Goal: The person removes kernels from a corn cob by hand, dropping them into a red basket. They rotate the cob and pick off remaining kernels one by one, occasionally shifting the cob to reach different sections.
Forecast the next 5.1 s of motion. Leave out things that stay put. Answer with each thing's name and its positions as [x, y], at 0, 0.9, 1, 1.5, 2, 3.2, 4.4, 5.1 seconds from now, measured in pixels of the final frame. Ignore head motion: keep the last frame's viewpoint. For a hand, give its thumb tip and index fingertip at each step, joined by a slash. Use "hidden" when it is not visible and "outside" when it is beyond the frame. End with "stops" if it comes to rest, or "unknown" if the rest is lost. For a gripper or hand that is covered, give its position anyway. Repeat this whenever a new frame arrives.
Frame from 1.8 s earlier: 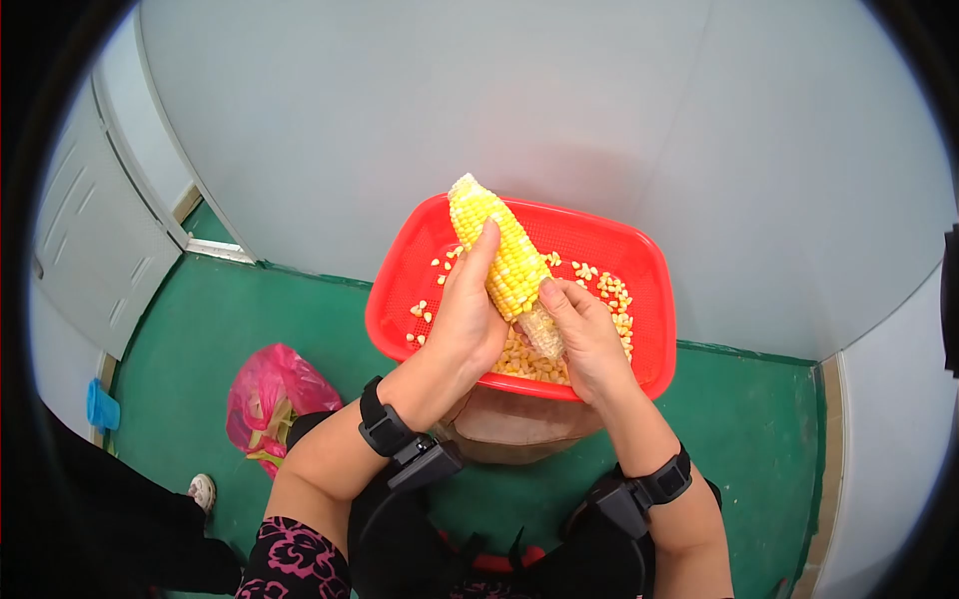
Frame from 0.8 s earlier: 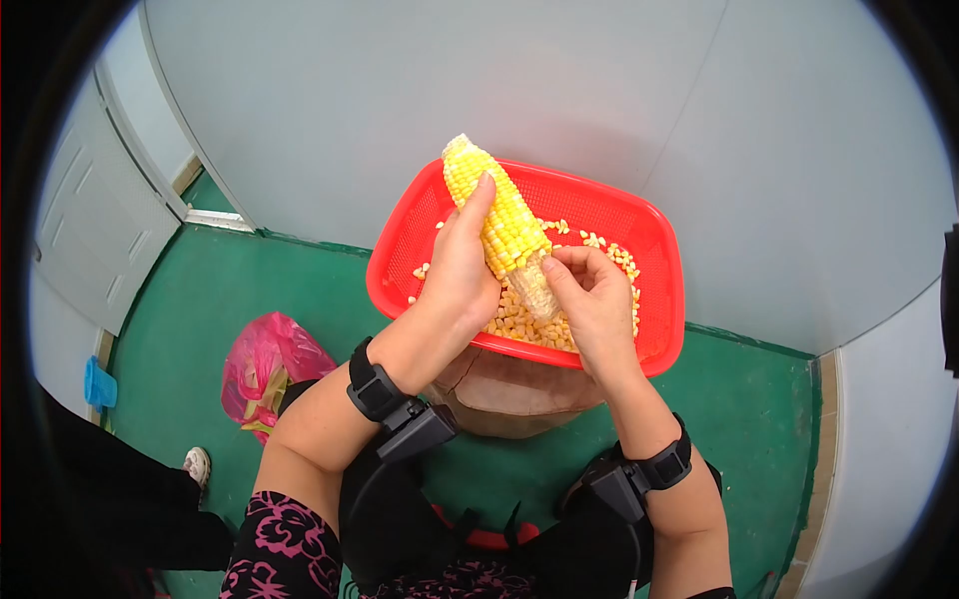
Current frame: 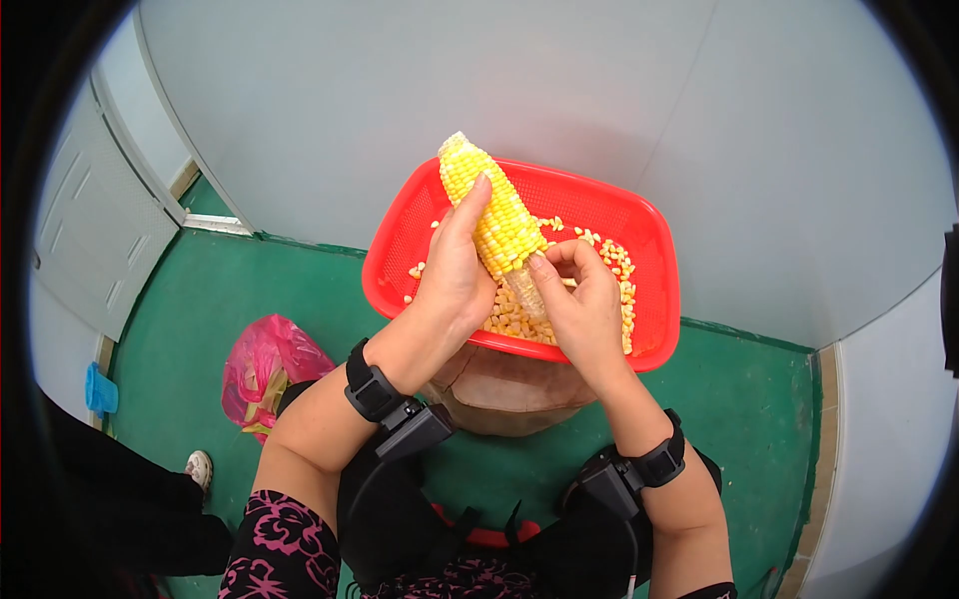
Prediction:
yellow corn cob: [496, 220] [500, 236] [500, 234] [507, 231] [507, 236] [512, 234] [493, 226] [505, 236]
left hand: [476, 176]/[499, 178] [471, 180]/[503, 191] [471, 180]/[503, 189] [481, 172]/[506, 185] [471, 174]/[508, 185] [506, 183]/[512, 188] [484, 178]/[486, 183] [488, 183]/[505, 188]
right hand: [539, 260]/[545, 266] [554, 239]/[527, 248] [550, 240]/[525, 245] [537, 261]/[530, 237] [553, 253]/[535, 236] [578, 233]/[541, 242] [553, 270]/[560, 259] [557, 255]/[534, 256]

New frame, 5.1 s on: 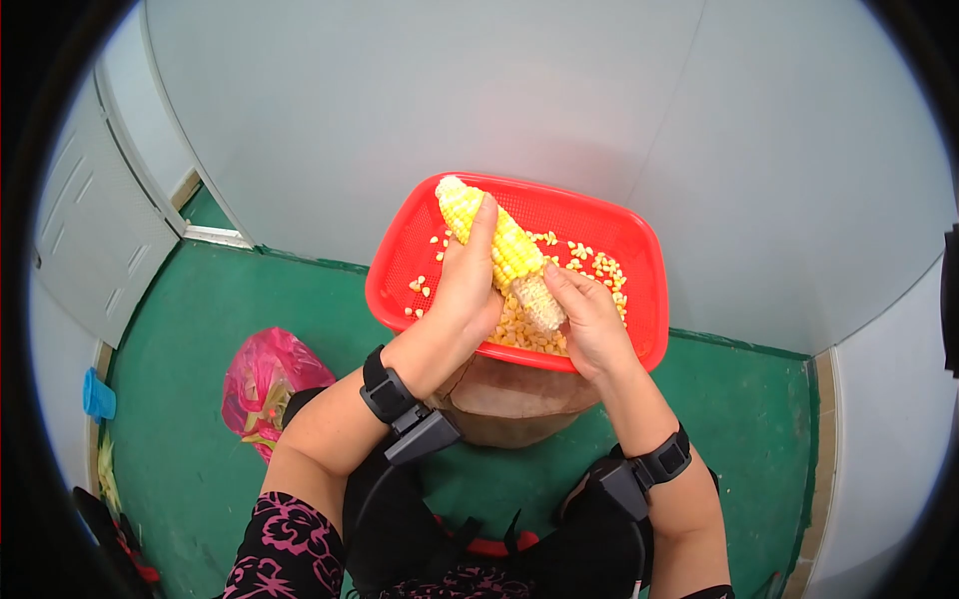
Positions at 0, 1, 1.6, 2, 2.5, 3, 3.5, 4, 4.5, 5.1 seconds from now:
right hand: [551, 265]/[529, 267] [552, 259]/[524, 266] [554, 261]/[524, 263] [533, 279]/[545, 268] [552, 266]/[551, 271] [559, 253]/[548, 269] [559, 263]/[533, 270] [535, 279]/[542, 274] [569, 265]/[571, 260] [547, 265]/[534, 256]

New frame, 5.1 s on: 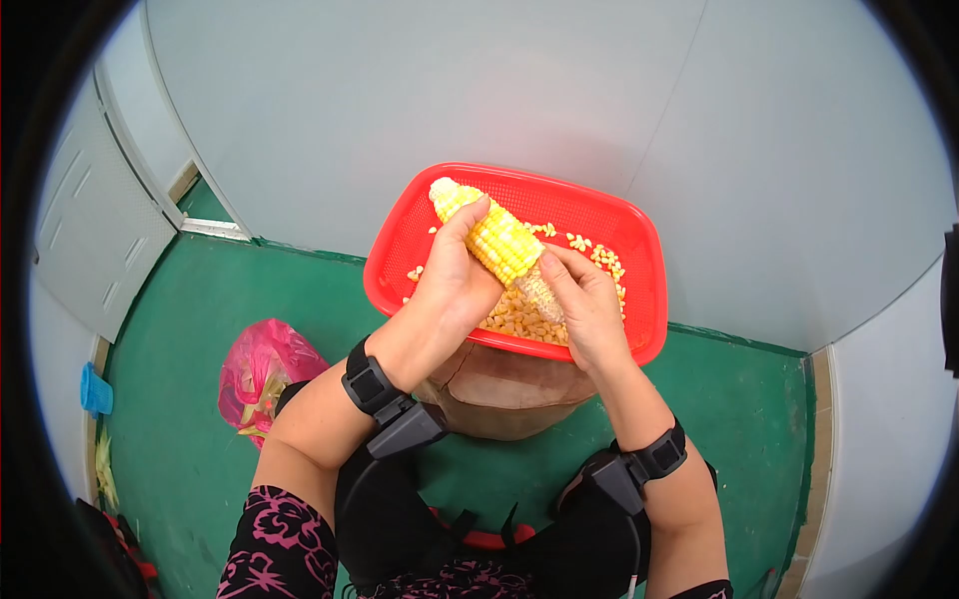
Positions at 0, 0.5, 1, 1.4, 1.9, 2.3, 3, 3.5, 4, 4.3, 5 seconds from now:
small wooden pick: hidden hidden hidden [536, 275] hidden hidden hidden hidden hidden hidden [565, 269]
left hand: [484, 197]/[498, 196] [482, 197]/[489, 195] [480, 197]/[489, 195] [474, 196]/[488, 193] [464, 179]/[484, 185] [458, 181]/[485, 185] [460, 187]/[480, 185] [462, 196]/[485, 194] [455, 191]/[477, 189] [469, 191]/[478, 188] [465, 183]/[485, 188]
right hand: [546, 254]/[532, 246] [549, 256]/[541, 258] [537, 270]/[540, 269] [530, 272]/[537, 268] [556, 247]/[542, 252] [550, 253]/[535, 248] [561, 256]/[559, 254] [551, 254]/[536, 251] [538, 261]/[544, 251] [531, 271]/[545, 257] [552, 271]/[563, 255]

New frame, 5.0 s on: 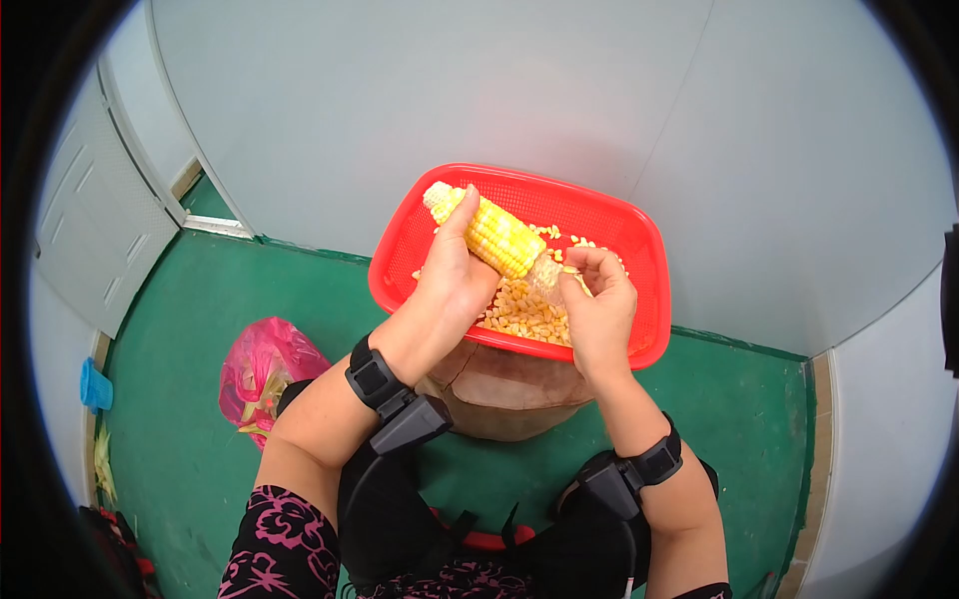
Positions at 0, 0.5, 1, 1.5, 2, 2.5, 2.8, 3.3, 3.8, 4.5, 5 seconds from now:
yellow corn cob: [501, 240] [505, 241] [504, 249] [499, 246] [497, 250] [496, 252] [496, 255] [505, 267] [496, 252] [517, 252] [506, 251]
left hand: [473, 185]/[491, 189] [485, 197]/[502, 198] [480, 198]/[503, 203] [483, 199]/[495, 208] [494, 203]/[497, 209] [486, 197]/[495, 206] [488, 200]/[496, 209] [482, 200]/[508, 212] [470, 194]/[491, 206] [507, 198]/[526, 208] [509, 201]/[514, 202]
right hand: [558, 273]/[569, 257] [538, 261]/[539, 247] [550, 261]/[540, 250] [530, 281]/[543, 273] [527, 285]/[540, 277] [563, 262]/[562, 257] [534, 267]/[541, 250] [547, 258]/[532, 261] [560, 252]/[550, 252] [560, 245]/[522, 261] [547, 252]/[522, 262]

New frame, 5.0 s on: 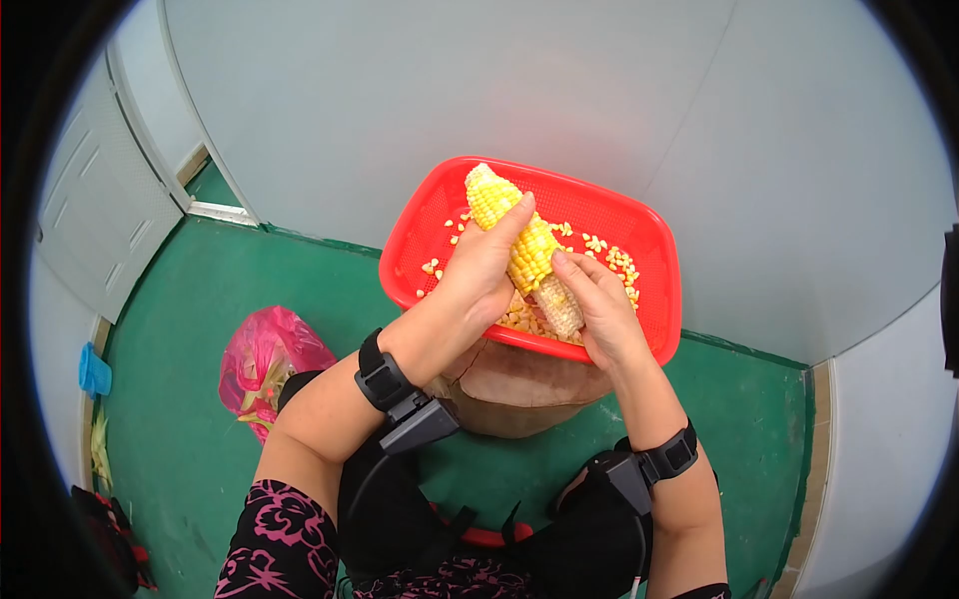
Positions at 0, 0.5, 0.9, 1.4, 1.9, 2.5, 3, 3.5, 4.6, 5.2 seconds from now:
left hand: [529, 196]/[532, 197] [520, 196]/[530, 201] [520, 191]/[530, 196] [519, 192]/[524, 195] [520, 192]/[529, 195] [507, 196]/[515, 197] [517, 201]/[530, 202] [519, 194]/[519, 195] stops
right hand: [565, 249]/[538, 257] [560, 259]/[536, 265] [565, 254]/[544, 257] [557, 262]/[547, 253] [558, 257]/[546, 257] [563, 251]/[546, 251] [568, 255]/[554, 261] [568, 260]/[560, 251] [549, 258]/[543, 252] [556, 262]/[550, 257]

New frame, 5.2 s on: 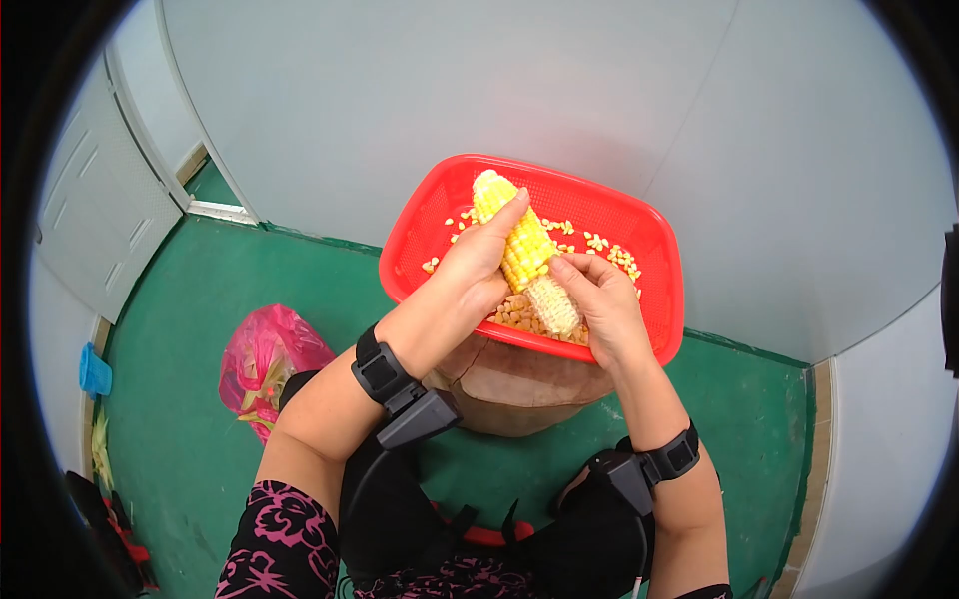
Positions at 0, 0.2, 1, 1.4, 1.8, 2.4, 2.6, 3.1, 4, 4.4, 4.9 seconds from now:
small wooden pick: hidden hidden hidden hidden hidden [566, 261] [579, 287] hidden hidden hidden hidden
right hand: [558, 262]/[551, 257] [560, 264]/[553, 257] [555, 260]/[553, 242] [577, 247]/[554, 252] [563, 256]/[551, 253] [578, 256]/[558, 254] [583, 251]/[572, 247] [558, 263]/[545, 248] [559, 259]/[547, 248] [584, 249]/[563, 249] [553, 258]/[541, 248]

